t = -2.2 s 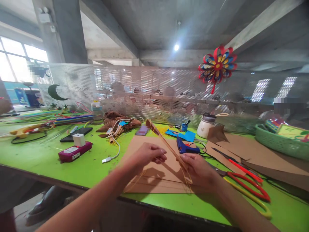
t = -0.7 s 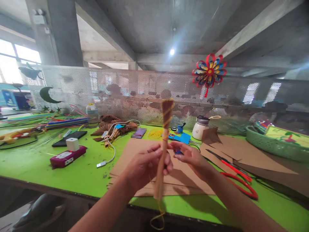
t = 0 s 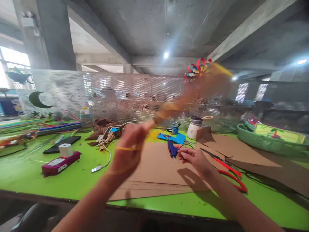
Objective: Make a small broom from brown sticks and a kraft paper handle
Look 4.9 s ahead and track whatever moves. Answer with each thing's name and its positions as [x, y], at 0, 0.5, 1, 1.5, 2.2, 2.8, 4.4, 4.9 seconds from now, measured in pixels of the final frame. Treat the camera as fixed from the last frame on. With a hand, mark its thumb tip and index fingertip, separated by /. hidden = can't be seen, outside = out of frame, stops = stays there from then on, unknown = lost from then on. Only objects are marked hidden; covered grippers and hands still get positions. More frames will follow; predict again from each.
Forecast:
small stick broom with kraft paper handle and yellow string: [162, 116] [188, 130] [165, 144] [177, 164] [155, 166] [162, 170] [162, 158] [160, 155]
left hand: [141, 134]/[145, 129] [167, 136]/[176, 129] [164, 150]/[167, 153] [171, 172]/[178, 173] [156, 169]/[158, 170] [166, 173]/[169, 172] [164, 151]/[165, 151] [162, 148]/[163, 149]
right hand: [181, 153]/[178, 154] [185, 156]/[183, 156] [186, 153]/[183, 150] [180, 142]/[173, 144] [203, 173]/[195, 167] [166, 156]/[166, 164] unknown

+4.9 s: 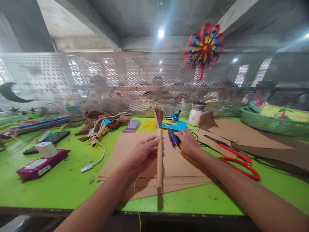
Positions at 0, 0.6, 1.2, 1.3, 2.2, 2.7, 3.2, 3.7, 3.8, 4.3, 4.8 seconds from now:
small stick broom with kraft paper handle and yellow string: [160, 148] [154, 147] [150, 142] [151, 143] [155, 148] [154, 149] [153, 148] [153, 146] stops
blue hot glue gun: [174, 139] [175, 140] [176, 132] [182, 128] [184, 129] [183, 129] [183, 130] [182, 130] [182, 131] [183, 130] [182, 138]
left hand: [162, 140]/[162, 141] [156, 137]/[158, 139] [151, 135]/[153, 138] [151, 136]/[154, 138] [157, 139]/[159, 139] stops
right hand: [179, 141]/[176, 136] [176, 142]/[177, 138] [179, 137]/[178, 133] [181, 132]/[181, 129] [188, 135]/[182, 142] [187, 136]/[182, 142] [186, 137]/[185, 144] [186, 138]/[187, 146] [186, 139]/[187, 147] [185, 138]/[187, 146] [186, 144]/[187, 154]

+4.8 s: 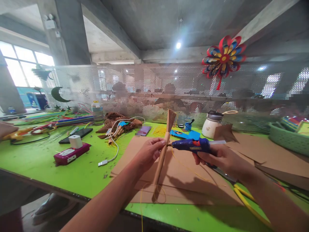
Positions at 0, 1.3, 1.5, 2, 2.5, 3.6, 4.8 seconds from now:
blue hot glue gun: [194, 146] [193, 151] [192, 154] [192, 148] [193, 142] [194, 140] [192, 144]
right hand: [198, 154]/[199, 164] [195, 159]/[199, 168] [196, 163]/[198, 170] [195, 157]/[196, 165] [194, 150]/[195, 157] [195, 148]/[197, 156] [194, 153]/[198, 162]

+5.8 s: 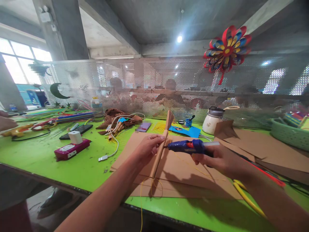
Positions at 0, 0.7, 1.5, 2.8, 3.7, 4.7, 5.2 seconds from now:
small stick broom with kraft paper handle and yellow string: [162, 145] [163, 146] [169, 172] [175, 176] [172, 176] [170, 178] [170, 178]
blue hot glue gun: [190, 147] [196, 138] [192, 151] stops
left hand: [166, 139]/[166, 141] [168, 143]/[167, 144] [173, 175]/[177, 177] [178, 175]/[175, 175] [163, 174]/[167, 175] [163, 177]/[163, 182] [162, 178]/[162, 182]
right hand: [194, 156]/[197, 165] [194, 142]/[194, 141] [196, 167]/[189, 160] [183, 176]/[182, 180] [185, 177]/[184, 183] [182, 178]/[183, 186] [181, 177]/[183, 186]

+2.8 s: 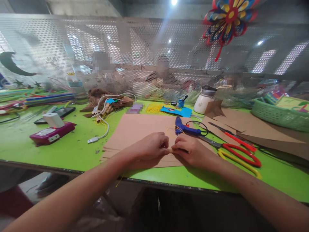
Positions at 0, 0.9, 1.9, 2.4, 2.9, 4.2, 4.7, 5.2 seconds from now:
small stick broom with kraft paper handle and yellow string: [167, 151] [164, 152] [162, 153] [162, 153] [161, 153] [160, 152] stops
left hand: [169, 151]/[166, 150] [155, 151]/[159, 151] [155, 153]/[155, 157] [154, 154]/[154, 158] [150, 151]/[153, 151] [148, 149]/[149, 156] [148, 151]/[147, 153] [147, 151]/[146, 153]

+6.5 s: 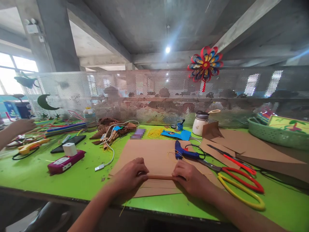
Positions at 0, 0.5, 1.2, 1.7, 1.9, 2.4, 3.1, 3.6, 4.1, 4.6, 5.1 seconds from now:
small stick broom with kraft paper handle and yellow string: [162, 177] [163, 177] [164, 171] [168, 163] [170, 158] [167, 136] [166, 137] [157, 128] [151, 131] [157, 132] [158, 134]
left hand: [149, 175]/[149, 177] [151, 175]/[149, 176] [149, 171]/[150, 170] [160, 165]/[159, 165] [163, 161]/[162, 162] [158, 148]/[162, 151] [163, 147]/[169, 149] [157, 141]/[160, 141] [154, 138]/[156, 139] [160, 144]/[163, 143] [163, 145]/[165, 144]
right hand: [174, 176]/[176, 182] [176, 177]/[176, 182] [176, 173]/[174, 175] [180, 164]/[177, 164] [181, 154]/[177, 153] [200, 121]/[198, 121] [185, 136]/[183, 137] [199, 134]/[190, 135] [184, 177]/[176, 182] [167, 157]/[165, 164] [161, 166]/[163, 172]

